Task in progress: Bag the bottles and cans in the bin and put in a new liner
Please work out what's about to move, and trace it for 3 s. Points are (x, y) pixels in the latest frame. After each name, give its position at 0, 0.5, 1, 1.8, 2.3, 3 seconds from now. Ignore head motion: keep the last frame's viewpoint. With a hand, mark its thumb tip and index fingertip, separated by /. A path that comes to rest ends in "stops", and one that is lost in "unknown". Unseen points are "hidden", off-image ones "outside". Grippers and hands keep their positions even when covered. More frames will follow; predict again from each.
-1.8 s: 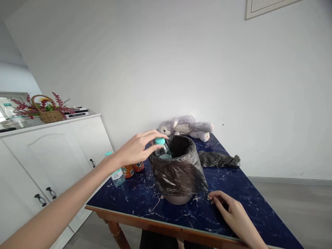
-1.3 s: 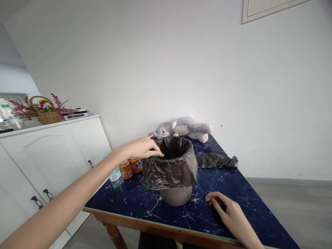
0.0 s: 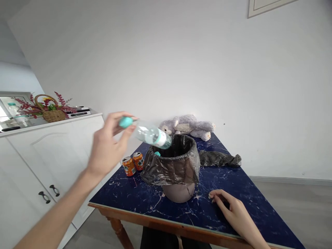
clear plastic bottle with teal cap: (148, 134) (175, 155) stops
orange soda can: (129, 166) (129, 166) (130, 168) (171, 149) (169, 154) (169, 154)
orange soda can: (139, 161) (139, 161) (139, 161) (139, 162) (139, 163) (172, 149)
left hand: (136, 128)/(132, 117) (147, 140)/(148, 140) (133, 162)/(131, 157) (164, 137)/(162, 127) (144, 157)/(142, 152) (170, 139)/(170, 133)

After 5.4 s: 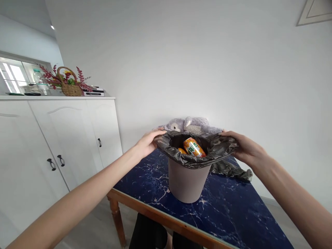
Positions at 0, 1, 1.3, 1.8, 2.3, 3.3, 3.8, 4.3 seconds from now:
black plastic trash bag: (195, 154) (212, 173) (201, 171) (198, 169) (206, 142) (220, 137) (207, 132) (204, 134)
left hand: (167, 132)/(165, 128) (149, 151)/(137, 147) (142, 159)/(133, 155) (167, 169)/(168, 154) (175, 126)/(178, 126) (215, 148)/(224, 139) (204, 143)/(200, 147) (190, 126)/(198, 128)
right hand: (219, 132)/(224, 132) (278, 190)/(277, 182) (269, 204)/(264, 195) (220, 199)/(211, 185) (229, 134)/(220, 139) unknown

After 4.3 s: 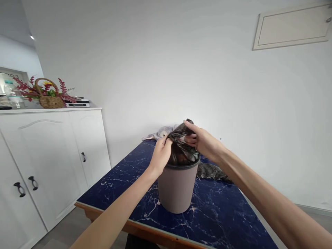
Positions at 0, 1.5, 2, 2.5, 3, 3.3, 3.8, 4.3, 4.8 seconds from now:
black plastic trash bag: (182, 146) (175, 151) (180, 149) (179, 145) (185, 153) (183, 153) (184, 149) (180, 151) (181, 152)
left hand: (173, 137)/(181, 139) (165, 132)/(169, 139) (170, 149)/(185, 148) (186, 156)/(178, 142) (179, 151)/(180, 157) (176, 145)/(181, 149) (180, 143)/(181, 153) unknown
right hand: (182, 122)/(193, 136) (179, 130)/(182, 137) (165, 156)/(169, 154) (173, 129)/(169, 136) (182, 146)/(187, 157) (190, 148)/(187, 147) (195, 141)/(185, 135) (192, 139)/(186, 136) (197, 143)/(187, 141)

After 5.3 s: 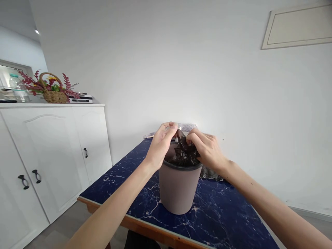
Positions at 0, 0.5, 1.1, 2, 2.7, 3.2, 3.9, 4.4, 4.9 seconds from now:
black plastic trash bag: (184, 151) (183, 151) (189, 149) (185, 152) (180, 155) (177, 155) (183, 142) (218, 163) (255, 186)
left hand: (180, 126)/(179, 129) (178, 128)/(178, 126) (190, 155)/(192, 151) (189, 135)/(189, 136) (167, 137)/(167, 140) (166, 137)/(166, 141) (143, 172)/(142, 177) (145, 184)/(145, 186) (145, 184)/(145, 188)
right hand: (199, 146)/(189, 145) (196, 145)/(188, 148) (193, 145)/(199, 142) (199, 149)/(189, 137) (204, 160)/(195, 162) (193, 157)/(193, 152) (186, 125)/(189, 130) unknown

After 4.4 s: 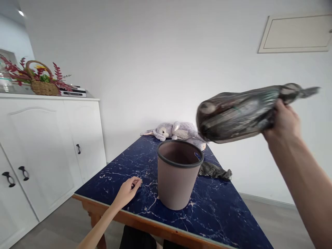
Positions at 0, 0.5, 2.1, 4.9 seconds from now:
black plastic trash bag: (215, 161) (248, 183) (221, 190) (221, 197)
black plastic trash bag: (215, 172) (215, 172) (215, 172) (141, 218)
left hand: (143, 181)/(143, 183) (144, 181)/(143, 185) (143, 181)/(143, 185) (121, 162)/(123, 168)

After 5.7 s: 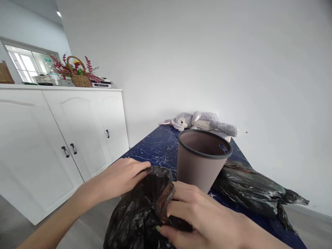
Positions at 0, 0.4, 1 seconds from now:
black plastic trash bag: (145, 211) (154, 202) (156, 181)
left hand: (152, 170)/(147, 180) (137, 150)/(133, 143) (158, 158)/(151, 162)
right hand: (160, 229)/(169, 234) (151, 173)/(153, 177) (164, 134)/(169, 143)

